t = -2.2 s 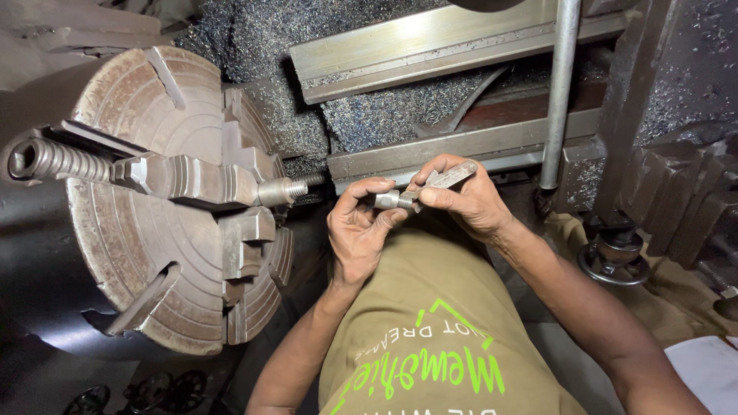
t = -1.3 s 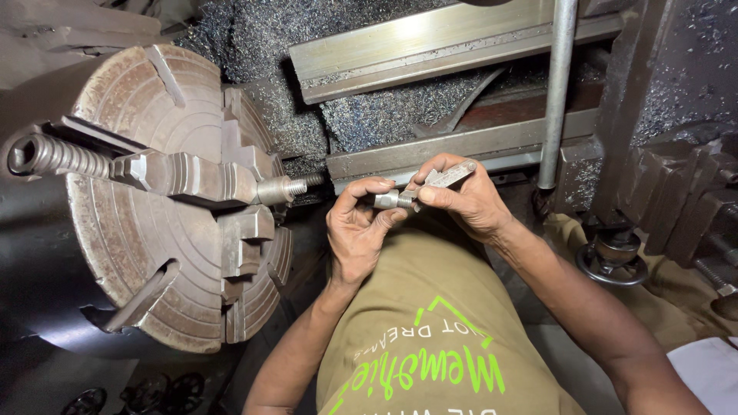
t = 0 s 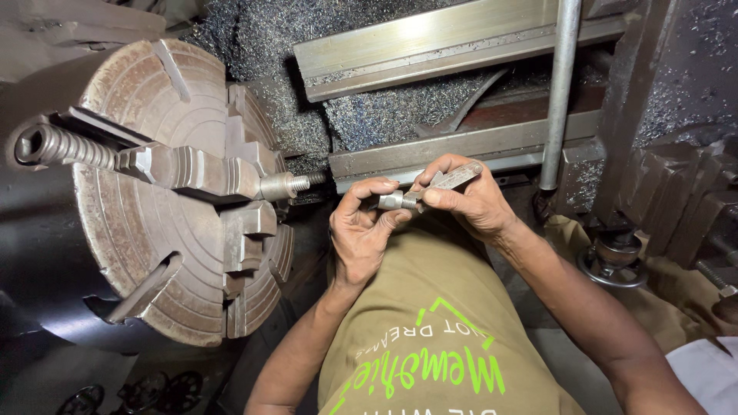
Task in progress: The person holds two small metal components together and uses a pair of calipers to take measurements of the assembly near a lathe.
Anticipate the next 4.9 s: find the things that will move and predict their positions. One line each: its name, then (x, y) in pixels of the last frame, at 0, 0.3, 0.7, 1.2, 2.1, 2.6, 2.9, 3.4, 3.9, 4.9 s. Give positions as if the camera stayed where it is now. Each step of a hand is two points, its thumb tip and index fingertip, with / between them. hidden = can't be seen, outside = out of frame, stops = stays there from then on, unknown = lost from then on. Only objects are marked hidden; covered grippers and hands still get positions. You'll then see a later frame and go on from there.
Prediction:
small threaded steel cylinder: (395, 201) (395, 200) (394, 200) (341, 217) (327, 213) (335, 207) (337, 205) (331, 206) (331, 205) (342, 205)
folding metal thread pitch gauge: (450, 181) (450, 181) (448, 181) (430, 150) (365, 137) (363, 138) (365, 135) (364, 133) (364, 134) (385, 113)
left hand: (403, 212)/(391, 189) (402, 211)/(390, 188) (402, 212)/(392, 185) (357, 211)/(361, 193) (335, 196)/(339, 188) (346, 192)/(349, 182) (348, 192)/(351, 184) (341, 192)/(346, 181) (341, 191)/(347, 183) (341, 195)/(346, 174)
right hand: (431, 196)/(427, 181) (430, 196)/(426, 181) (430, 198)/(426, 182) (415, 164)/(415, 139) (352, 160)/(355, 124) (350, 164)/(352, 132) (352, 165)/(350, 134) (351, 165)/(351, 133) (350, 164)/(351, 134) (372, 135)/(371, 107)

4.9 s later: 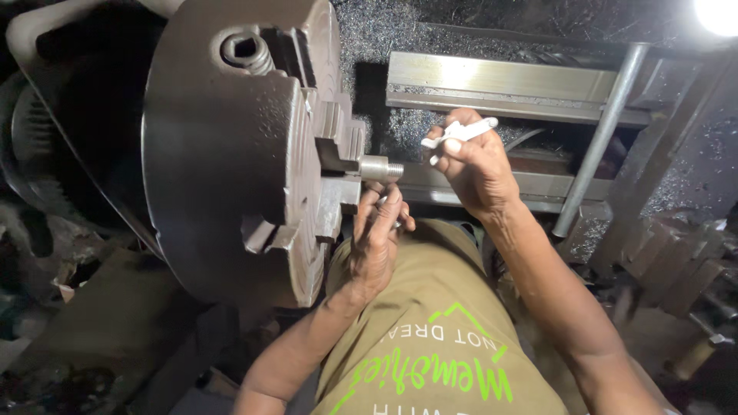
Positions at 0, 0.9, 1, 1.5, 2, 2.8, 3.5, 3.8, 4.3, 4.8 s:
small threaded steel cylinder: (387, 207) (400, 235) (404, 243) (402, 268) (429, 274) (435, 272) (434, 271) (427, 273) stops
folding metal thread pitch gauge: (464, 131) (494, 219) (496, 224) (505, 239) (516, 267) (494, 263) (491, 261) (509, 245) (516, 243) (515, 241)
left hand: (394, 197)/(396, 180) (408, 241)/(399, 208) (411, 250)/(398, 219) (409, 282)/(391, 249) (435, 289)/(420, 257) (444, 293)/(424, 254) (443, 292)/(425, 253) (439, 295)/(419, 254) stops
right hand: (448, 147)/(449, 125) (489, 227)/(488, 203) (489, 233)/(488, 210) (498, 251)/(497, 223) (500, 282)/(501, 250) (478, 281)/(476, 251) (474, 278)/(473, 251) (501, 258)/(498, 231) (513, 254)/(510, 228) (511, 252)/(508, 226)

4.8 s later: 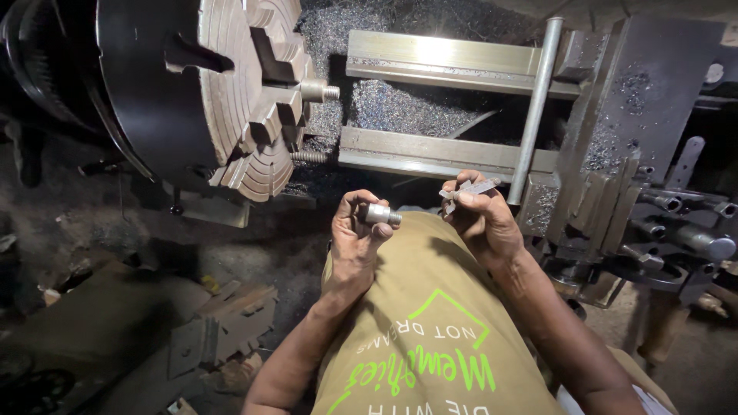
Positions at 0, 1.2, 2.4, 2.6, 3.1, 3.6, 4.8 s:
small threaded steel cylinder: (382, 214) (393, 213) (382, 214) (378, 209) (368, 190) (363, 197) (374, 189)
folding metal thread pitch gauge: (469, 190) (471, 190) (513, 232) (504, 227) (510, 213) (481, 195) (486, 193)
left hand: (390, 227)/(375, 200) (395, 224)/(390, 194) (377, 197)/(394, 193) (375, 194)/(392, 187) (365, 194)/(386, 182) (366, 207)/(380, 188) (376, 193)/(387, 171)
right hand: (464, 198)/(463, 179) (465, 197)/(462, 180) (500, 228)/(501, 213) (501, 227)/(497, 210) (511, 217)/(506, 201) (482, 195)/(471, 185) (490, 195)/(479, 178)

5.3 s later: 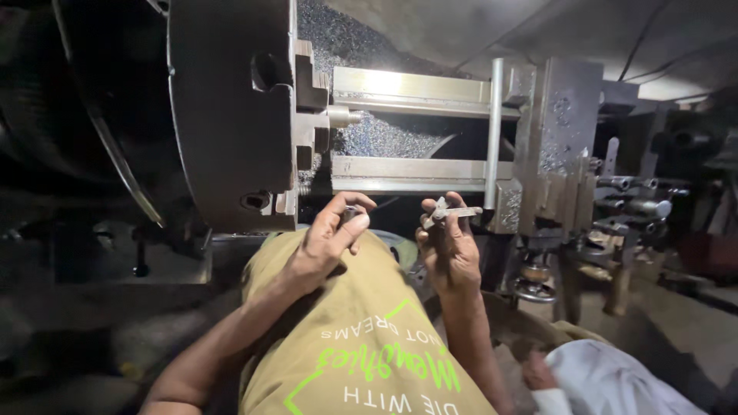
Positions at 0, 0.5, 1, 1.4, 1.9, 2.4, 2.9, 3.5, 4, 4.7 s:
folding metal thread pitch gauge: (454, 212) (449, 220) (425, 208) (422, 203) (422, 204) (422, 205) (427, 211) (439, 223) (418, 199) (391, 204)
left hand: (366, 220)/(374, 207) (424, 224)/(415, 214) (401, 205)/(394, 215) (393, 193)/(397, 210) (391, 190)/(388, 213) (392, 194)/(404, 209) (402, 209)/(401, 219) (412, 221)/(405, 218) (409, 204)/(399, 204) (402, 205)/(398, 196)
right hand: (456, 215)/(453, 195) (444, 226)/(451, 200) (416, 212)/(417, 198) (414, 206)/(413, 201) (416, 206)/(418, 201) (414, 209)/(415, 197) (405, 221)/(414, 196) (416, 246)/(416, 202) (418, 205)/(421, 190) (395, 221)/(393, 200)

